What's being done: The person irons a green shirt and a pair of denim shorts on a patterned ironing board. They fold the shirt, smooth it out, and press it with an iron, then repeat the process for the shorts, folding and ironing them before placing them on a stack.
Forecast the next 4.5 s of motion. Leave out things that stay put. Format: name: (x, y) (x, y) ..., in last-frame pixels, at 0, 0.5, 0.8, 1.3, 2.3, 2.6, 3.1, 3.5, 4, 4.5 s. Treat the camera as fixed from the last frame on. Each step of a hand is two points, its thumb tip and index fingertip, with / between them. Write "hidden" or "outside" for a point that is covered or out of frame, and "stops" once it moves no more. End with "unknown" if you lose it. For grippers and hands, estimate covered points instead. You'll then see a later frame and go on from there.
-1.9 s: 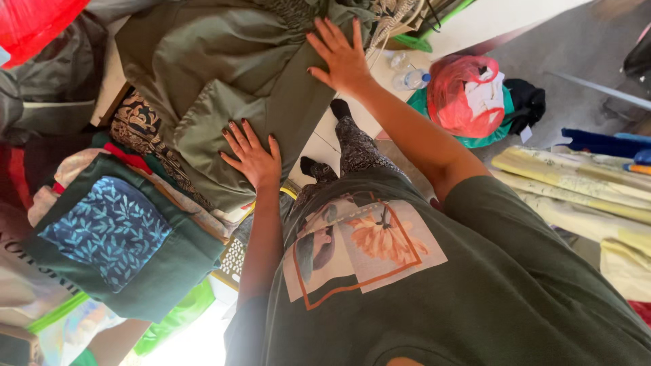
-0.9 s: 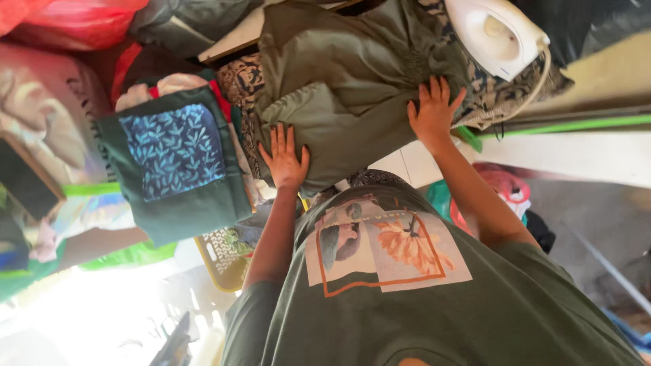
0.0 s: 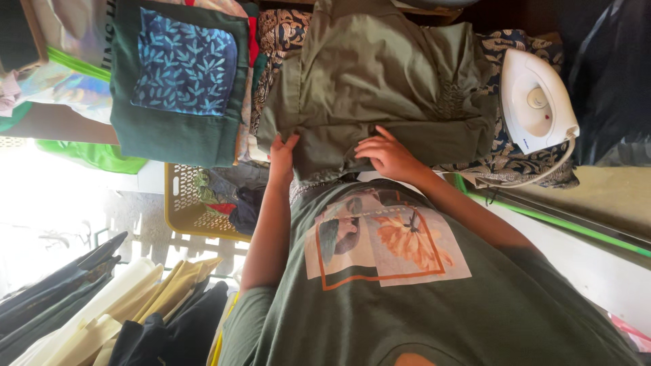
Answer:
olive green button-up shirt: (371, 94) (374, 92) (373, 94) (378, 91) (379, 88) (384, 93) (390, 98) (390, 99) (383, 106) (378, 103)
left hand: (291, 136)/(294, 134) (288, 128)/(279, 120) (286, 129)/(280, 122) (282, 217)/(285, 225) (286, 203)/(291, 213) (303, 116)/(307, 117) (327, 58)/(319, 51) (324, 51)/(317, 48) (300, 55)/(298, 49) (298, 88)/(292, 83)
right hand: (374, 157)/(360, 158) (441, 130)/(456, 109) (442, 132)/(457, 112) (457, 118)/(468, 98) (471, 69)/(486, 44) (472, 60)/(489, 36) (471, 62)/(478, 52) (474, 60)/(483, 46) (495, 72)/(498, 67) (470, 64)/(479, 46)

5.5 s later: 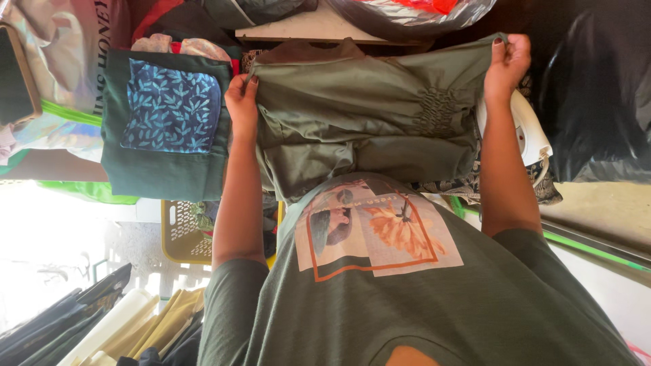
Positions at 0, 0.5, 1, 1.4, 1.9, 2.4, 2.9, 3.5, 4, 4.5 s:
olive green button-up shirt: (366, 114) (377, 124) (374, 126) (377, 127) (377, 129) (380, 127) (385, 130) (385, 131) (384, 129) (379, 127)
left hand: (254, 79)/(257, 81) (284, 158)/(277, 150) (307, 121)/(294, 108) (305, 117)/(300, 117) (302, 173)/(292, 167) (340, 140)/(327, 116) (319, 124)/(311, 100) (305, 110)/(299, 105) (277, 95)/(273, 99) (345, 128)/(339, 105)
right hand: (497, 41)/(502, 42) (494, 144)/(503, 140) (437, 111)/(454, 86) (399, 117)/(401, 100) (383, 132)/(376, 117) (362, 142)/(360, 115) (379, 141)/(381, 116) stops

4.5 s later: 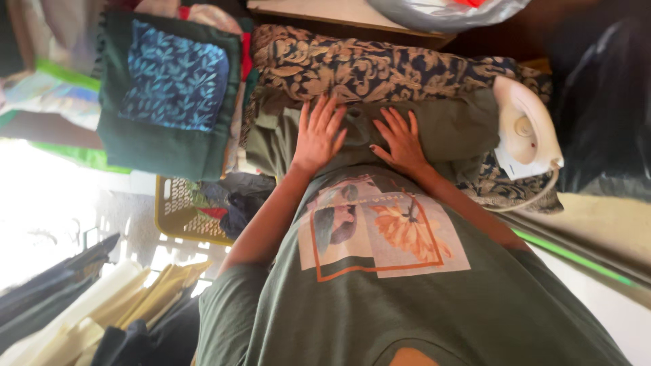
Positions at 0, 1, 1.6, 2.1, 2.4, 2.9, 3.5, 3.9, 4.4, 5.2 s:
olive green button-up shirt: (374, 132) (382, 141) (382, 114) stops
left hand: (341, 130)/(336, 105) (294, 141)/(280, 120) (290, 86)/(267, 64) (325, 121)/(307, 95) (321, 110)/(306, 88) (294, 82)/(287, 81) (299, 101)/(283, 89) (299, 111)/(294, 113) (296, 134)/(289, 131) (332, 107)/(314, 79)
right hand: (372, 147)/(377, 121) (468, 109)/(472, 106) (481, 74)/(485, 64) (432, 99)/(445, 78) (433, 99)/(445, 80) stops

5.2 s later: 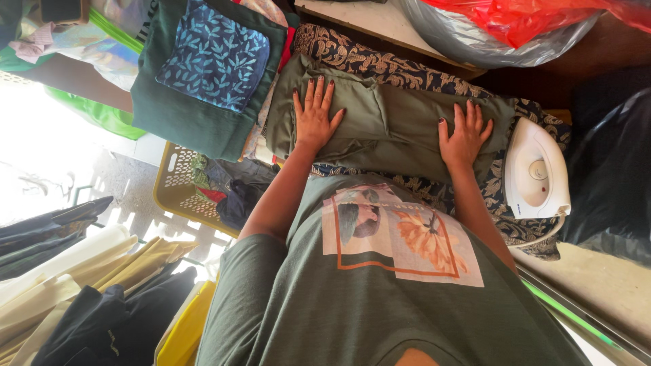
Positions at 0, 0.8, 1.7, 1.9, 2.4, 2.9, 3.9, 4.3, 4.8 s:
olive green button-up shirt: (387, 122) (390, 125) (387, 121) (385, 122) (396, 117) (347, 119) (359, 119) (468, 73) (387, 104)
left hand: (342, 111)/(329, 81) (335, 115)/(325, 87) (331, 112)/(321, 84) (331, 112)/(320, 84) (309, 128)/(305, 109) (285, 122)/(279, 106) (356, 135)/(344, 106) (340, 126)/(345, 114) (334, 126)/(329, 115)
right hand: (443, 121)/(457, 107) (355, 127)/(359, 100) (465, 123)/(483, 109) (470, 136)/(488, 121) (485, 130)/(495, 122) (368, 124)/(372, 89) (403, 134)/(403, 123) (434, 126)/(438, 89) (413, 150)/(413, 133)

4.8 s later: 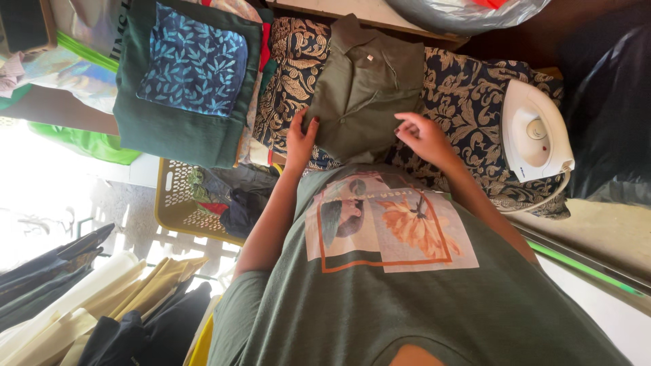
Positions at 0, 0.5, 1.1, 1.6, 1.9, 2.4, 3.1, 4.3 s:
olive green button-up shirt: (364, 91) (365, 93) (372, 96) (378, 98) (379, 101) (377, 103) (373, 94) (372, 99)
left hand: (314, 121)/(308, 110) (315, 120)/(308, 109) (317, 123)/(315, 113) (316, 112)/(313, 105) (318, 104)/(316, 97) (318, 103)/(317, 97) (309, 104)/(311, 102) (311, 124)/(307, 119)
right hand: (396, 135)/(394, 118) (398, 123)/(403, 118) (408, 117)/(411, 118) (414, 121)/(417, 124) (417, 114)/(419, 116) (416, 113)/(418, 115) (409, 114)/(410, 116) (429, 101)/(431, 100)

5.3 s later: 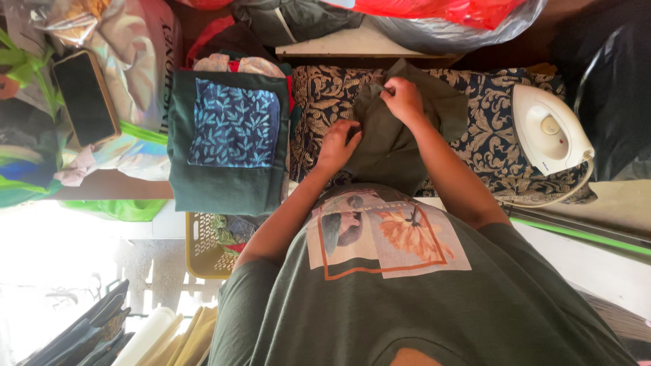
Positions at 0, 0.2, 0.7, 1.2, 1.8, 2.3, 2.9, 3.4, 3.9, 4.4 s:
left hand: (359, 136)/(355, 125) (366, 138)/(360, 129) (356, 154)/(342, 159) (351, 128)/(351, 124) (371, 95)/(374, 97) (371, 89)/(369, 96) (374, 126)/(373, 107) (387, 158)/(383, 123) (386, 162)/(390, 131) (381, 158)/(387, 131)
right hand: (381, 93)/(389, 85) (405, 86)/(413, 85) (390, 80)/(399, 76) (394, 90)/(403, 79) (371, 146)/(379, 119) (358, 174)/(354, 165) (414, 135)/(413, 124) (417, 115)/(417, 107) (393, 127)/(406, 102) (413, 127)/(423, 106)

